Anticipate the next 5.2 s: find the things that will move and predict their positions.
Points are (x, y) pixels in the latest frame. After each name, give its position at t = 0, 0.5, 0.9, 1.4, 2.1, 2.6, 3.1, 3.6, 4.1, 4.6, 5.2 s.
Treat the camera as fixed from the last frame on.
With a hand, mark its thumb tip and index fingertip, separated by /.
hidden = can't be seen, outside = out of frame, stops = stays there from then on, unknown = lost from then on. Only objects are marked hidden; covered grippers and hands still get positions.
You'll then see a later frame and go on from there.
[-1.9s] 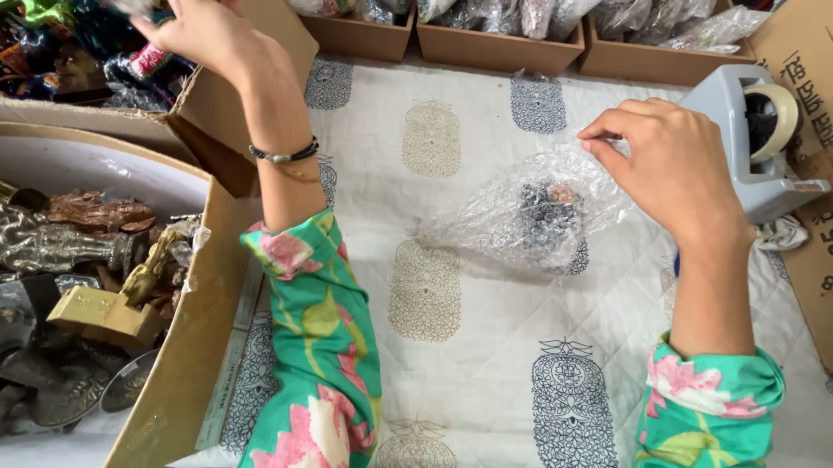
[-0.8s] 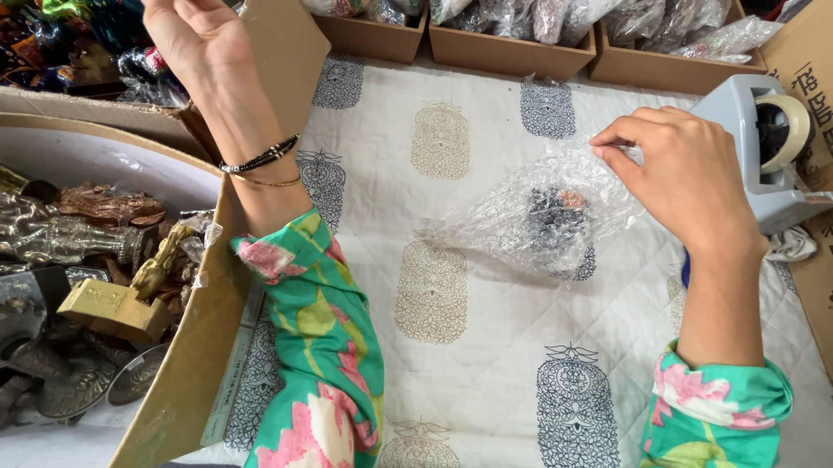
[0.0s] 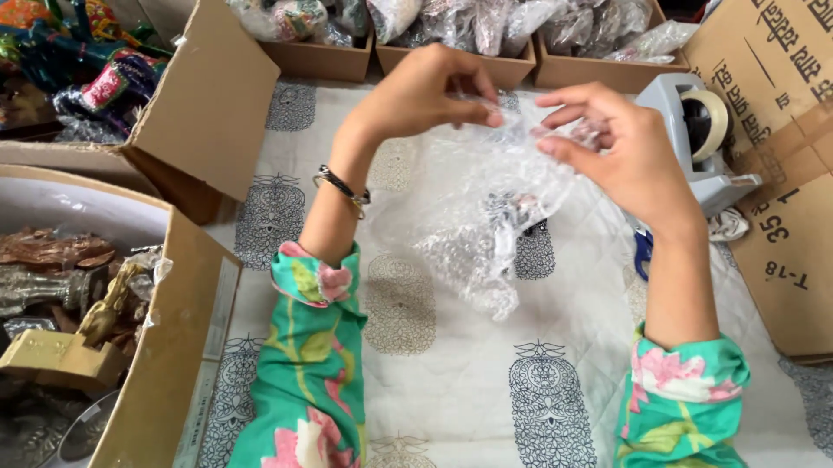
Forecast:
clear bubble wrap sheet: (497, 202) (512, 174) (515, 187) (533, 206) (532, 199) (529, 201) (506, 157) (528, 202) (519, 203) (534, 195) (546, 186)
left hand: (500, 120)/(492, 106) (507, 121)/(496, 61) (540, 105)/(529, 98) (556, 94)/(552, 77) (535, 73)/(530, 79) (516, 56)/(513, 61) (462, 29)/(462, 30) (528, 109)/(536, 93) (537, 136)/(531, 129) (532, 107)/(524, 101) (543, 91)/(530, 83)
right hand: (543, 144)/(546, 103) (567, 125)/(566, 83) (567, 117)/(582, 76) (562, 115)/(583, 69) (569, 101)/(572, 85) (555, 135)/(575, 70) (556, 162)/(567, 103) (557, 152)/(566, 108) (565, 148)/(570, 109) (573, 126)/(580, 120) (591, 100)/(604, 84)

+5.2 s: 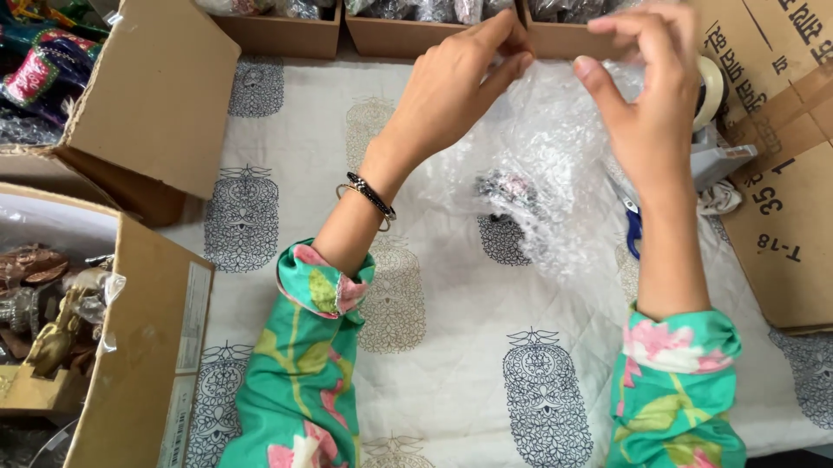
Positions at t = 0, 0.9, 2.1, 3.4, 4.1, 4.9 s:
clear bubble wrap sheet: (534, 162) (488, 172) (551, 141) (532, 170) (543, 155) (575, 133)
left hand: (530, 56)/(516, 46) (518, 58)/(504, 50) (550, 75)/(543, 69) (543, 113)/(534, 104) (530, 123)/(536, 57) (552, 101)/(528, 81)
right hand: (582, 65)/(597, 45) (542, 115)/(554, 100) (579, 63)/(592, 24) (543, 117)/(553, 107) (550, 114)/(556, 88) (610, 58)/(613, 57)

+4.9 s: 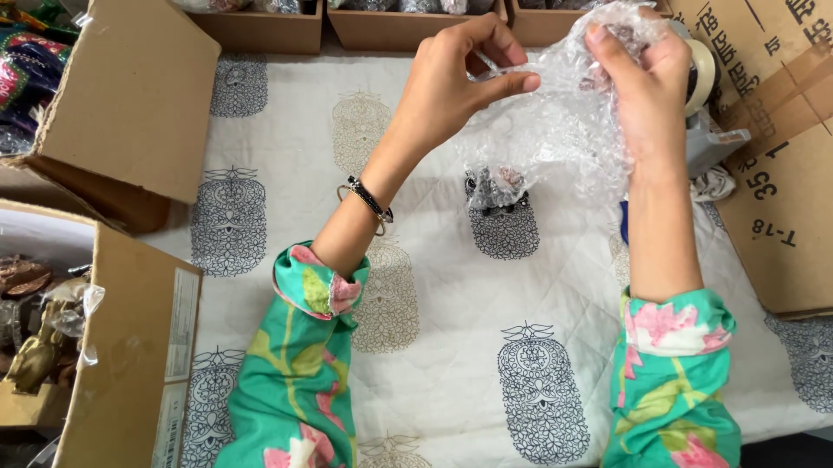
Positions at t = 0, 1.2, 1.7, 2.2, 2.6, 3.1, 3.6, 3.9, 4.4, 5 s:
clear bubble wrap sheet: (562, 114) (505, 94) (552, 108) (561, 109) (552, 106) (550, 108) (545, 106) (544, 118) (550, 122) (518, 142)
left hand: (537, 82)/(512, 61) (478, 16)/outside (533, 19)/outside (544, 60)/(516, 18) (529, 61)/(517, 30) (547, 70)/(523, 53) (536, 53)/(515, 58) (534, 55)/(520, 56) (521, 78)/(491, 83) (516, 91)/(497, 89)
right hand: (596, 34)/(600, 32) (518, 93)/(608, 7) (586, 53)/(602, 35) (621, 26)/(611, 14) (574, 53)/(604, 16) (563, 65)/(600, 12) (546, 83)/(573, 21) (550, 66)/(562, 49) (548, 47)/(561, 56) (544, 86)/(560, 51)

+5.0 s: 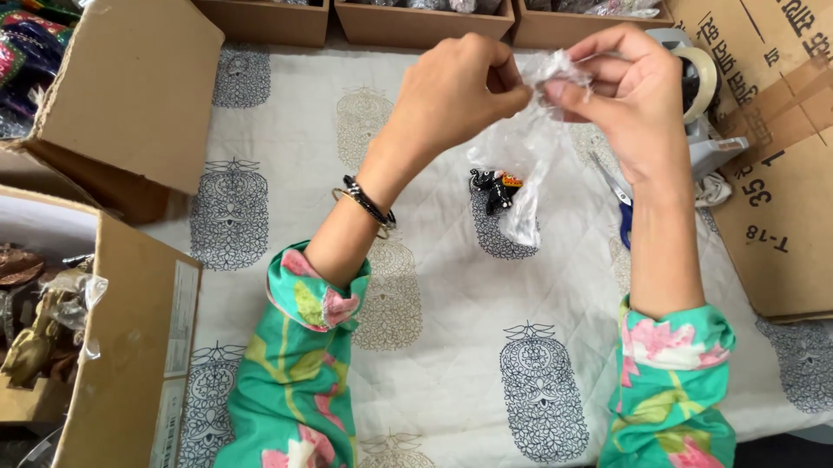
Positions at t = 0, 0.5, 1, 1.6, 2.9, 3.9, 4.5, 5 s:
clear bubble wrap sheet: (527, 143) (556, 137) (556, 148) (561, 143) (564, 148) (566, 150) (650, 181) (574, 152)
left hand: (527, 92)/(508, 89) (535, 85)/(537, 79) (550, 101)/(547, 85) (540, 107)/(537, 88) (559, 105)/(540, 82) (560, 102)/(542, 87) (583, 91)/(557, 63) (539, 114)/(518, 55)
right hand: (555, 88)/(571, 53) (565, 77)/(603, 52) (567, 83)/(607, 48) (574, 101)/(600, 61) (574, 69)/(608, 46) (578, 66)/(624, 48) (672, 38)/(700, 4) (628, 41)/(650, 40)

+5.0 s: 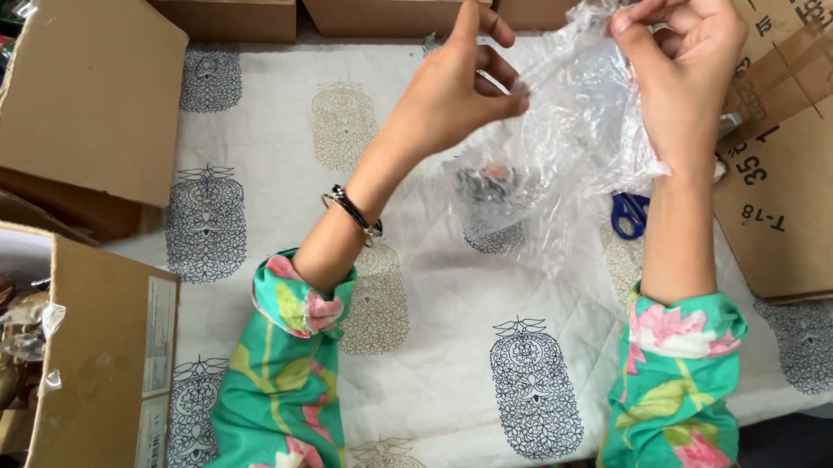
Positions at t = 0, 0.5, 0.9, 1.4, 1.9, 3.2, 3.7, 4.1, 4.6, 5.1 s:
clear bubble wrap sheet: (566, 137) (511, 143) (495, 136) (515, 52) (550, 136) (530, 156) (541, 162) (541, 156) (512, 158) (513, 150)
left hand: (528, 98)/(503, 35) (507, 77)/(487, 47) (485, 47)/(468, 18) (456, 11)/(432, 2) (540, 53)/(523, 15) (518, 75)/(479, 26) (506, 69)/(479, 53) (520, 71)/(482, 51) (502, 55)/(462, 32) (505, 77)/(471, 51)
right hand: (620, 16)/(643, 13) (566, 55)/(587, 16) (504, 123)/(515, 104) (467, 175)/(484, 162) (528, 97)/(561, 34) (544, 78)/(539, 50) (543, 81)/(549, 73) (546, 78)/(553, 72) (614, 45)/(631, 7) (526, 74)/(527, 70)

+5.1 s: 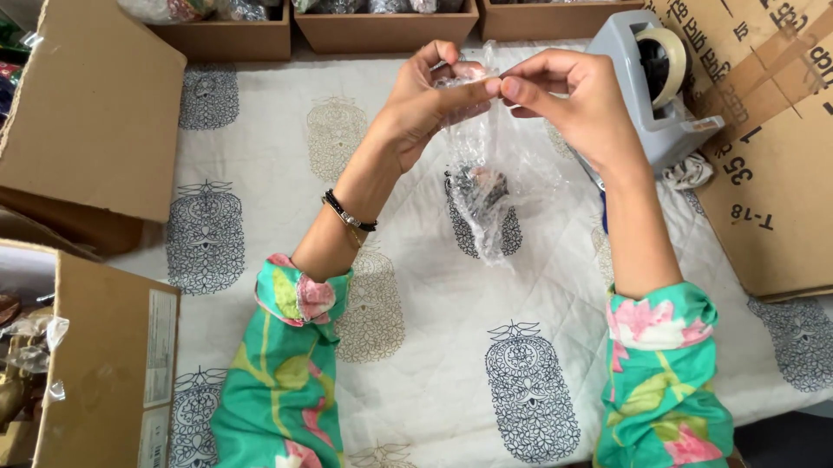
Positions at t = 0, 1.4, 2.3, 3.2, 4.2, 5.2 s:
clear bubble wrap sheet: (501, 156) (524, 169) (537, 155) (496, 158) (474, 167) (501, 182)
left hand: (489, 88)/(456, 65) (479, 71)/(448, 55) (514, 79)/(481, 69) (467, 49)/(449, 49) (442, 24)/(452, 25) (511, 117)/(471, 106)
right hand: (509, 84)/(510, 80) (530, 73)/(524, 81) (547, 67)/(543, 76) (517, 78)/(511, 34) (494, 110)/(494, 106) (566, 79)/(571, 84)

